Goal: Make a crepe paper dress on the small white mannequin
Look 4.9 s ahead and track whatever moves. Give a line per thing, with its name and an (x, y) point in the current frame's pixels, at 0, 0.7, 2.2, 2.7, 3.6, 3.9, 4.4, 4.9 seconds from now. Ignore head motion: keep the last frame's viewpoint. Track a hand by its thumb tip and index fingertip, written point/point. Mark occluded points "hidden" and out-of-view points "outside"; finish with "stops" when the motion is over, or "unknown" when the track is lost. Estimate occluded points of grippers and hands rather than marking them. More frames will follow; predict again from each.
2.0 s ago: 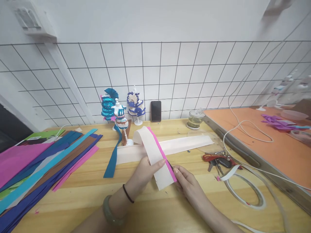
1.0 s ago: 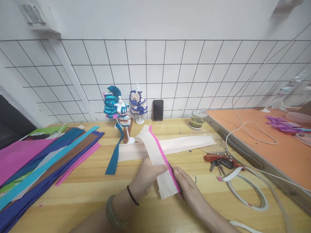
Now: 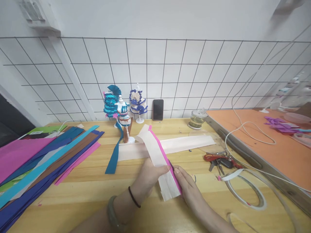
cream crepe paper strip with pink edge: (156, 154) (156, 155) (157, 155) (156, 156) (159, 171) (164, 178) (166, 181) (166, 182)
small dark thread snips: (173, 170) (174, 168) (174, 167) (180, 170) (178, 172) (176, 175) stops
left hand: (173, 168)/(169, 160) (173, 166)/(170, 159) (172, 166)/(169, 160) (170, 167)/(168, 159) (163, 153)/(162, 147) (170, 162)/(168, 154) (172, 165)/(169, 159) (173, 166)/(170, 160)
right hand: (173, 167)/(169, 175) (175, 167)/(171, 174) (175, 166)/(173, 175) (168, 173)/(172, 168) (180, 166)/(174, 173) (176, 168)/(169, 174) (175, 168)/(171, 179) (176, 168)/(173, 180)

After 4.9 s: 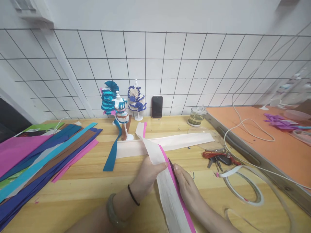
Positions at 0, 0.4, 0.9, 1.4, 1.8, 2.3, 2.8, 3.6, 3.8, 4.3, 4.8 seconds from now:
small dark thread snips: (173, 172) (173, 171) (172, 168) (171, 166) (171, 169) (173, 172) (173, 171) (172, 168) stops
left hand: (171, 163)/(168, 158) (172, 163)/(169, 157) (172, 164)/(169, 158) (172, 164)/(169, 160) (165, 156)/(163, 152) (164, 157)/(162, 149) (169, 162)/(167, 155) stops
right hand: (174, 165)/(171, 177) (174, 164)/(170, 176) (174, 164)/(170, 175) (174, 164)/(171, 175) (172, 166)/(170, 178) (173, 166)/(166, 173) (173, 165)/(168, 175) (173, 164)/(165, 171) (174, 164)/(166, 170) (174, 164)/(167, 174) (174, 164)/(169, 175)

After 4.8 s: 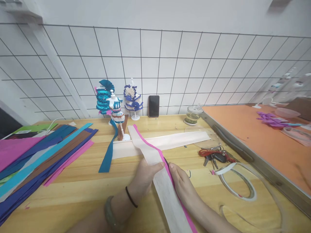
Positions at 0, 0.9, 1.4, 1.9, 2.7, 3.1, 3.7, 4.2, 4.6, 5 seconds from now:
cream crepe paper strip with pink edge: (162, 181) (160, 181) (162, 181) (164, 182) (165, 183) (164, 183) (164, 182) (162, 182) (155, 181) (155, 181)
small dark thread snips: (168, 165) (167, 168) (168, 168) (168, 166) (168, 165) (168, 164) (169, 164) (174, 165) (171, 175) (170, 177)
left hand: (167, 163)/(163, 155) (162, 157)/(156, 148) (163, 160)/(159, 152) (166, 162)/(162, 153) (167, 165)/(165, 158) (168, 166)/(165, 159) (169, 166)/(164, 158) (165, 161)/(162, 151) (154, 151)/(156, 152) (154, 151)/(154, 149)
right hand: (170, 163)/(165, 174) (168, 165)/(168, 178) (169, 164)/(166, 175) (170, 164)/(167, 176) (170, 162)/(166, 173) (170, 163)/(168, 174) (170, 162)/(170, 175) (165, 166)/(166, 161) (161, 180)/(160, 163) (159, 182)/(159, 165)

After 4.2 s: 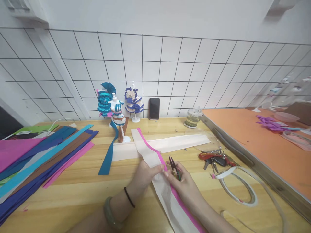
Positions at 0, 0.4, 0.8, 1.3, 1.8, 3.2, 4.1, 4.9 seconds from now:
cream crepe paper strip with pink edge: (162, 185) (155, 184) (155, 184) (158, 187) (160, 187) stops
small dark thread snips: (174, 168) (171, 178) (170, 181) (167, 167) (167, 169) (168, 171) (166, 171) (168, 172)
left hand: (165, 164)/(162, 154) (154, 153)/(156, 155) (154, 154)/(154, 152) (162, 161)/(161, 151) (164, 163)/(162, 152) (166, 164)/(163, 158) (160, 158)/(159, 152) (165, 163)/(163, 156)
right hand: (165, 169)/(166, 164) (161, 184)/(160, 165) (159, 185)/(159, 168) (169, 167)/(162, 171) (168, 170)/(159, 166) (170, 167)/(166, 178) (168, 168)/(166, 181) (169, 168)/(160, 171)

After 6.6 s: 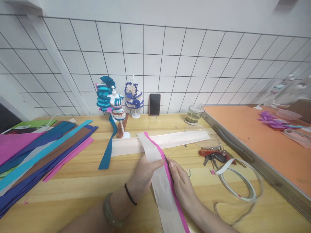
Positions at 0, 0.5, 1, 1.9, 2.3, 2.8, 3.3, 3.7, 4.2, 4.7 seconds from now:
left hand: (168, 160)/(165, 154) (168, 160)/(166, 154) (168, 161)/(165, 155) (159, 153)/(157, 147) (162, 155)/(160, 150) (167, 161)/(164, 154) stops
right hand: (169, 162)/(160, 159) (170, 161)/(161, 165) (170, 161)/(163, 168) (167, 163)/(159, 158) (168, 163)/(161, 158) stops

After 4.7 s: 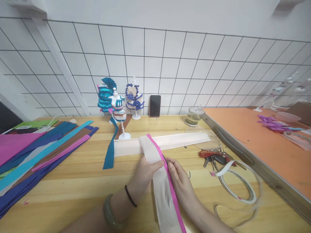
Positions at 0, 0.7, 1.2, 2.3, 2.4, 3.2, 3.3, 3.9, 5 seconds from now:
cream crepe paper strip with pink edge: (162, 185) (161, 184) (163, 184) (165, 185) (165, 185) (160, 182) (157, 180) (160, 179) (162, 178)
small dark thread snips: (166, 161) (166, 164) (168, 164) (169, 163) (169, 163) (170, 168) (169, 169) (170, 165) hidden
left hand: (166, 161)/(164, 154) (161, 155)/(158, 146) (165, 160)/(162, 152) (169, 163)/(165, 157) (168, 163)/(165, 157) (158, 152)/(157, 145) (155, 148)/(154, 143) (152, 145)/(151, 140) (155, 150)/(153, 140)
right hand: (169, 162)/(162, 160) (168, 164)/(163, 161) (170, 162)/(164, 160) (172, 161)/(166, 159) (171, 162)/(166, 160) (160, 172)/(165, 156) (160, 174)/(164, 157) (171, 161)/(164, 160) unknown

